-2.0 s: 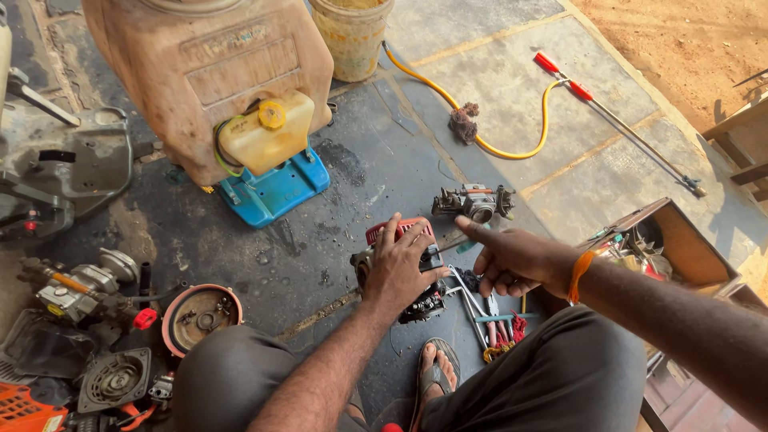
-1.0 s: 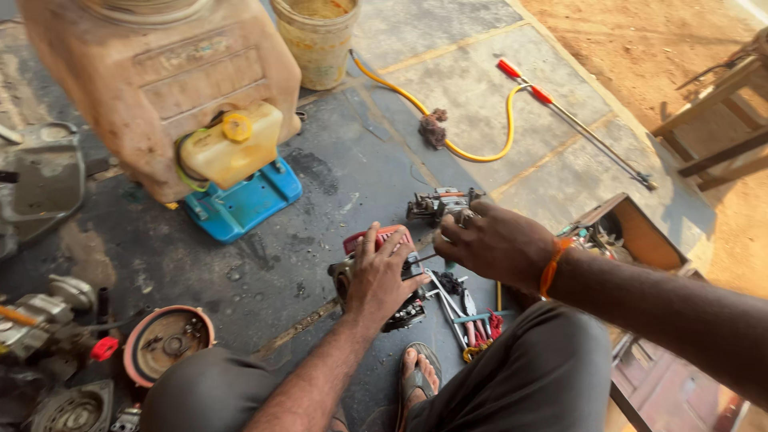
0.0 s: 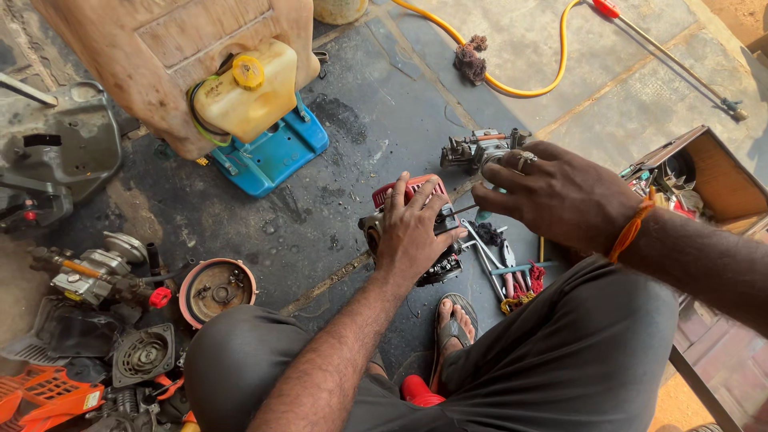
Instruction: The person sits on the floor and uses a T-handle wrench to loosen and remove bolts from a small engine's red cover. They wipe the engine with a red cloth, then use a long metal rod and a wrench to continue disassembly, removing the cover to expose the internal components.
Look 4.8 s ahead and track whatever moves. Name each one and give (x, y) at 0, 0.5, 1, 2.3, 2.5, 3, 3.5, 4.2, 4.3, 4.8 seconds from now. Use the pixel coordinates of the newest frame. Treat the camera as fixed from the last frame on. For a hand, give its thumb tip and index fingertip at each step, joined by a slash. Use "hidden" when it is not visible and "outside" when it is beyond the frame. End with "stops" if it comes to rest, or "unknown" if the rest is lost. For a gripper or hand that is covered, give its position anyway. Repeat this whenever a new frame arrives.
teal T-handle wrench: (476, 206) (476, 200) (489, 185) (490, 181) (484, 182) (487, 187) (469, 185) (470, 192) stops
left hand: (466, 237)/(445, 198) (467, 238)/(445, 200) (470, 237)/(450, 196) (414, 193)/(434, 178) (417, 191)/(434, 173) (418, 196)/(434, 176) (419, 199)/(435, 175) (424, 200)/(432, 176) (425, 200)/(433, 175) (428, 213)/(445, 194)
right hand: (512, 209)/(476, 191) (490, 193)/(468, 179) (491, 202)/(495, 189) (502, 193)/(526, 175) (506, 190)/(501, 160) (493, 191)/(519, 176) (493, 184)/(479, 165) (498, 189)/(482, 192) (496, 184)/(483, 189) (495, 186)/(477, 177)

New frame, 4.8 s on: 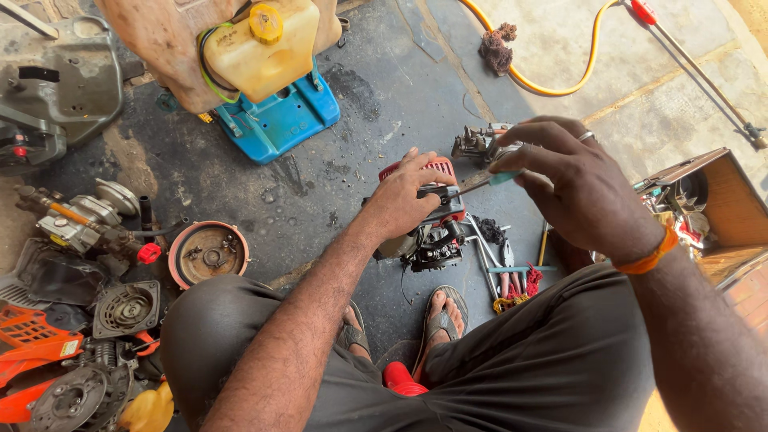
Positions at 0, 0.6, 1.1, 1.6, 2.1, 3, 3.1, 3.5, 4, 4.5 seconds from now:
right hand: (508, 182)/(491, 171) (508, 185)/(492, 175) (502, 185)/(532, 164) (514, 180)/(515, 147) (503, 180)/(510, 156) (533, 161)/(505, 124) (531, 160)/(556, 139) (512, 173)/(511, 180) (525, 158)/(503, 147) (514, 164)/(514, 171)

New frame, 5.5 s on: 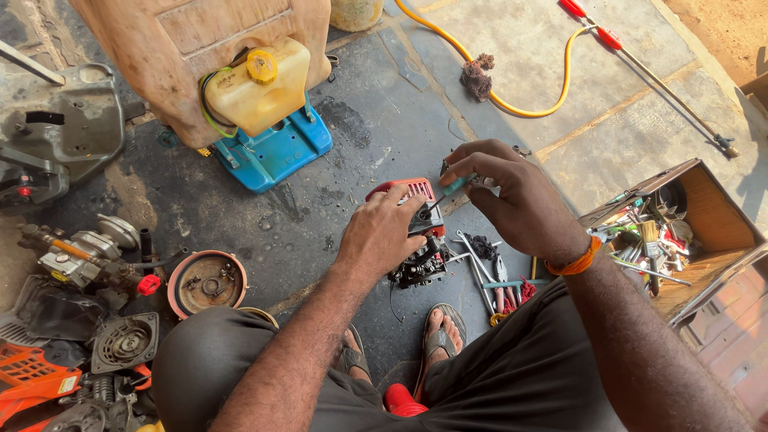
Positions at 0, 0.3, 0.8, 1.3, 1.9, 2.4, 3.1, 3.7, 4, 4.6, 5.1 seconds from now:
teal T-handle wrench: (446, 193) (455, 194) (452, 188) (454, 185) (449, 196) (458, 199) (458, 160) (318, 173) (312, 209) (302, 230) (302, 230)
small black engine bracket: (425, 217) (423, 216) (425, 213) (424, 216) (426, 214) (427, 214) (403, 192) (305, 212) (302, 245) (292, 263) (291, 270)
left hand: (423, 247)/(416, 198) (419, 242)/(412, 195) (423, 241)/(414, 195) (421, 237)/(415, 196) (425, 237)/(415, 194) (424, 237)/(415, 195) (407, 213)/(394, 169) (318, 222)/(293, 202) (314, 250)/(289, 236) (308, 256)/(267, 244) (327, 197)/(306, 185)
right hand: (466, 192)/(447, 181) (442, 203)/(460, 162) (441, 199)/(460, 170) (474, 184)/(440, 174) (464, 192)/(449, 192) (471, 185)/(455, 185) (509, 159)/(511, 114) (506, 181)/(506, 167) (493, 209)/(496, 187) (475, 229)/(474, 201) (527, 214)/(527, 206)

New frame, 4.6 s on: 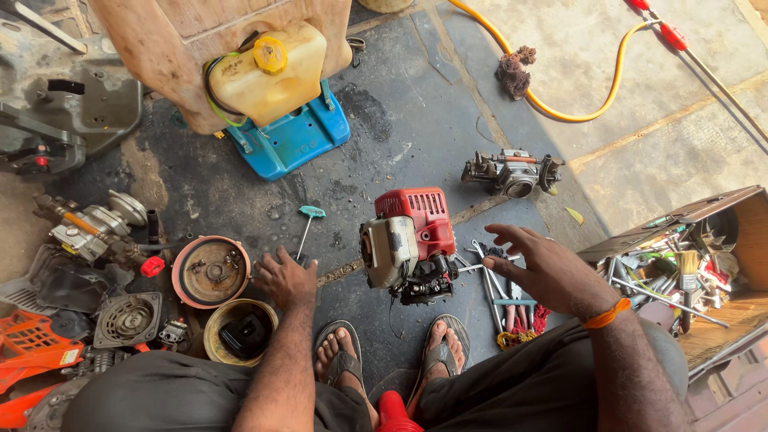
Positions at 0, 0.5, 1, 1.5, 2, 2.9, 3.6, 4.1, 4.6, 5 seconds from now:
small engine with red cover: (408, 244) (408, 244) (408, 244) (408, 244) (430, 236) (424, 240) (417, 250) (415, 246) (427, 232) (415, 242)
red and yellow cloth: (523, 329) (523, 329) (523, 280) (524, 199) (430, 238) (417, 211) (415, 215) (405, 204) (409, 230) (407, 211)
left hand: (313, 261)/(272, 245) (325, 213)/(307, 196) unknown
right hand: (488, 261)/(492, 226) (552, 242)/(555, 232) (559, 340)/(557, 331) (532, 230)/(523, 198) (422, 278)/(406, 254) (399, 262)/(397, 228) (408, 267)/(398, 202) (388, 231)/(403, 201) (404, 287)/(385, 251) (396, 245)/(398, 210)

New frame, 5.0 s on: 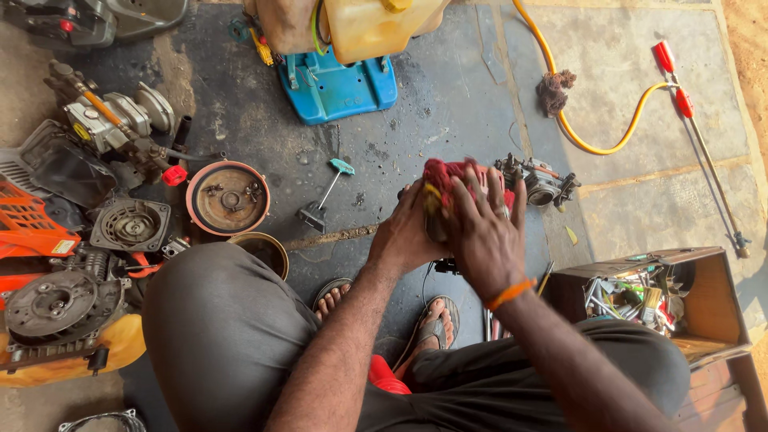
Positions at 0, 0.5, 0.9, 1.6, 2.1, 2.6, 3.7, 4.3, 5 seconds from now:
red and yellow cloth: (442, 186) (439, 181) (469, 235) (474, 168) (485, 184) (547, 159) (526, 194) (518, 196) (475, 184)
right hand: (447, 212)/(457, 179) (438, 203)/(437, 176) (489, 246)/(490, 223) (472, 193)/(481, 167) (485, 197)/(492, 186) (514, 162)/(509, 149) (516, 203)/(520, 194) (512, 185)/(519, 163) (432, 179)/(437, 164)

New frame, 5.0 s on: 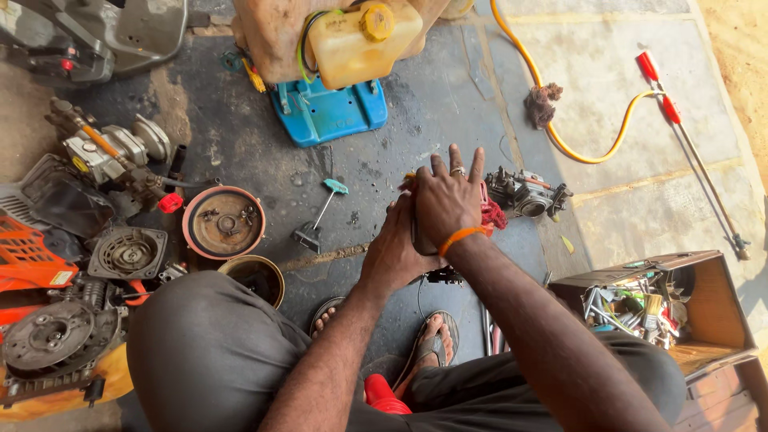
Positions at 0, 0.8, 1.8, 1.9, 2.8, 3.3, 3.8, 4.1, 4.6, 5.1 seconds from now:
small engine with red cover: (439, 230) (461, 248) (454, 239) (452, 236) (437, 235) (441, 232) (432, 230) (432, 229) (462, 229) (454, 237)
red and yellow cloth: (462, 202) (536, 193) (471, 260) (461, 253) (462, 210) (494, 205) (497, 319) stops
left hand: (454, 263)/(417, 190) (460, 306)/(429, 223) (445, 299)/(422, 211) (446, 300)/(422, 213) (439, 278)/(415, 194) (440, 274)/(412, 186) (401, 185)/(393, 197) (393, 188)/(388, 208) (417, 196)/(401, 210) (427, 206)/(408, 210)
right hand: (421, 198)/(426, 183) (544, 224)/(541, 214) (475, 299)/(460, 269) (471, 296)/(452, 261) (474, 240)/(472, 211) (490, 216)/(490, 200) (494, 246)/(492, 241) (483, 211)/(461, 205) (512, 212)/(481, 213) (494, 225)/(484, 224)

